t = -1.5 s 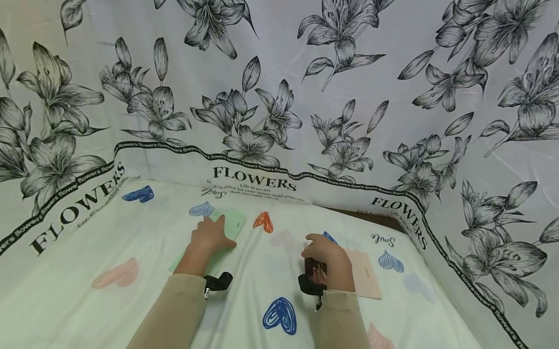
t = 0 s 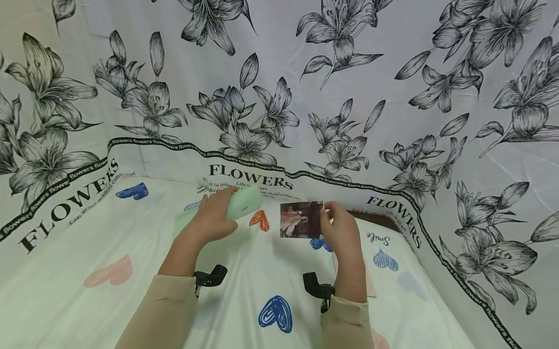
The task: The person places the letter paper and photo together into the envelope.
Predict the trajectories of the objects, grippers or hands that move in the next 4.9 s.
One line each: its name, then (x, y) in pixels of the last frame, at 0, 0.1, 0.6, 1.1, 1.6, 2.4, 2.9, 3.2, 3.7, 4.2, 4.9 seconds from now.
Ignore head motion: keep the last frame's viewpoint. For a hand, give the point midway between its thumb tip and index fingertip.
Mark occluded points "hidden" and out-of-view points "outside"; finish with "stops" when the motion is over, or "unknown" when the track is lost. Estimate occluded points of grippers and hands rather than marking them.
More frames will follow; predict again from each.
light green envelope: (222, 215) (223, 215) (230, 218) (235, 212) (239, 213) (237, 217) (242, 218) (246, 221) (251, 223) (252, 230) (245, 230)
dark printed photo: (302, 220) (301, 216) (302, 202) (300, 206) (298, 211) (285, 212) (284, 213) hidden hidden hidden hidden
left hand: (226, 205) (229, 205) (238, 210) (243, 208) (245, 210) (244, 213) (248, 216) (253, 219) (258, 221) (261, 226) (255, 228)
right hand: (316, 209) (318, 205) (323, 196) (318, 196) (315, 197) (305, 203) (288, 209) (281, 207) (277, 213) (270, 225) (291, 221)

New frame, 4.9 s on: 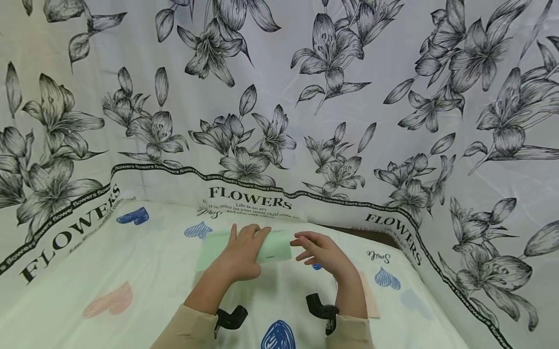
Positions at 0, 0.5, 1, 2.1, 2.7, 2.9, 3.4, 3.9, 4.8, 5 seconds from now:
light green envelope: (245, 249) (239, 250) (237, 254) (237, 256) (242, 243) (246, 242) (251, 242) (251, 240) (253, 238) (248, 236)
pink letter paper: (364, 294) (364, 294) (352, 292) hidden (333, 235) (325, 232) (329, 221) (325, 229) (341, 238) (336, 241)
left hand: (255, 247) (250, 246) (250, 250) (249, 254) (247, 239) (252, 238) (255, 237) (254, 237) stops
right hand: (291, 239) (338, 262) (351, 282) unknown

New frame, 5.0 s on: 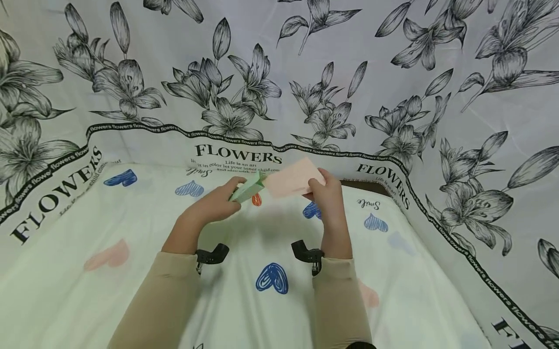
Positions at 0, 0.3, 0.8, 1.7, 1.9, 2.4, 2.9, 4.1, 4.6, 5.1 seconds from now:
light green envelope: (234, 195) (221, 197) (220, 218) (232, 197) (232, 197) (230, 193) (231, 196) (229, 196) (229, 195) (237, 197)
pink letter paper: (293, 178) (293, 180) (302, 180) (288, 171) (288, 171) (290, 178) (291, 183) (273, 182) (273, 180) (286, 186)
left hand: (236, 193) (223, 183) (228, 208) (236, 196) (237, 195) (239, 190) (242, 194) (238, 193) (239, 191) (247, 197)
right hand: (309, 174) (314, 169) (320, 179) (302, 178) (303, 178) (308, 180) (307, 186) (288, 181) (284, 180) (298, 181)

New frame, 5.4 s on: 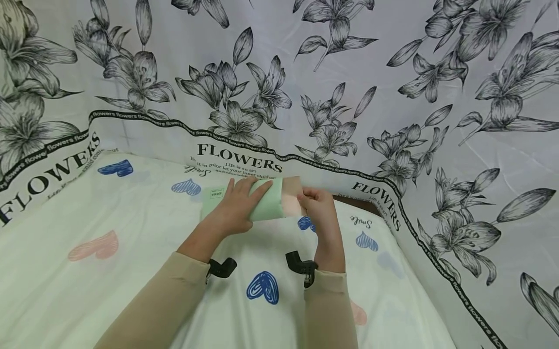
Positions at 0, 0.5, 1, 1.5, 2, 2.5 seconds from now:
right hand: (292, 194) (296, 190) (288, 190) (287, 190) (277, 195) (264, 200)

